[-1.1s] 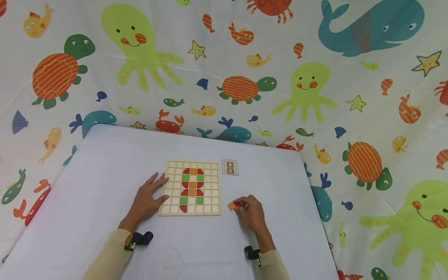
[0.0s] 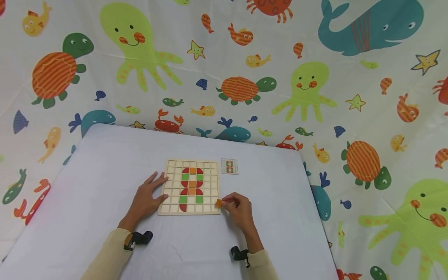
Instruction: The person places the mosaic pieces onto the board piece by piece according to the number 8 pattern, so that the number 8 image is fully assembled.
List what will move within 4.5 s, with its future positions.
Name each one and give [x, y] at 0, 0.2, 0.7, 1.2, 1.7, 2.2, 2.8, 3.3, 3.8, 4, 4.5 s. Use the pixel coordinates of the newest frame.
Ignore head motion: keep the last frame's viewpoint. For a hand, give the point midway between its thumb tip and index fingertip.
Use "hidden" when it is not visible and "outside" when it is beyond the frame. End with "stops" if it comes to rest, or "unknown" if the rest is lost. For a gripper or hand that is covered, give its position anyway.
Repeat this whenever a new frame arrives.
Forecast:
orange square mosaic tile: [219, 204] [210, 205] [196, 207] [191, 207] stops
red quarter-circle mosaic tile: [237, 203] [237, 203] [237, 203] [237, 203] [237, 203] [238, 203] [238, 203] [235, 203] [234, 202] [234, 202] [220, 203]
right hand: [218, 202] [209, 203] [194, 205] [189, 206] [189, 206] [210, 201] [233, 203] [234, 203] [230, 203] [229, 203] [217, 202]

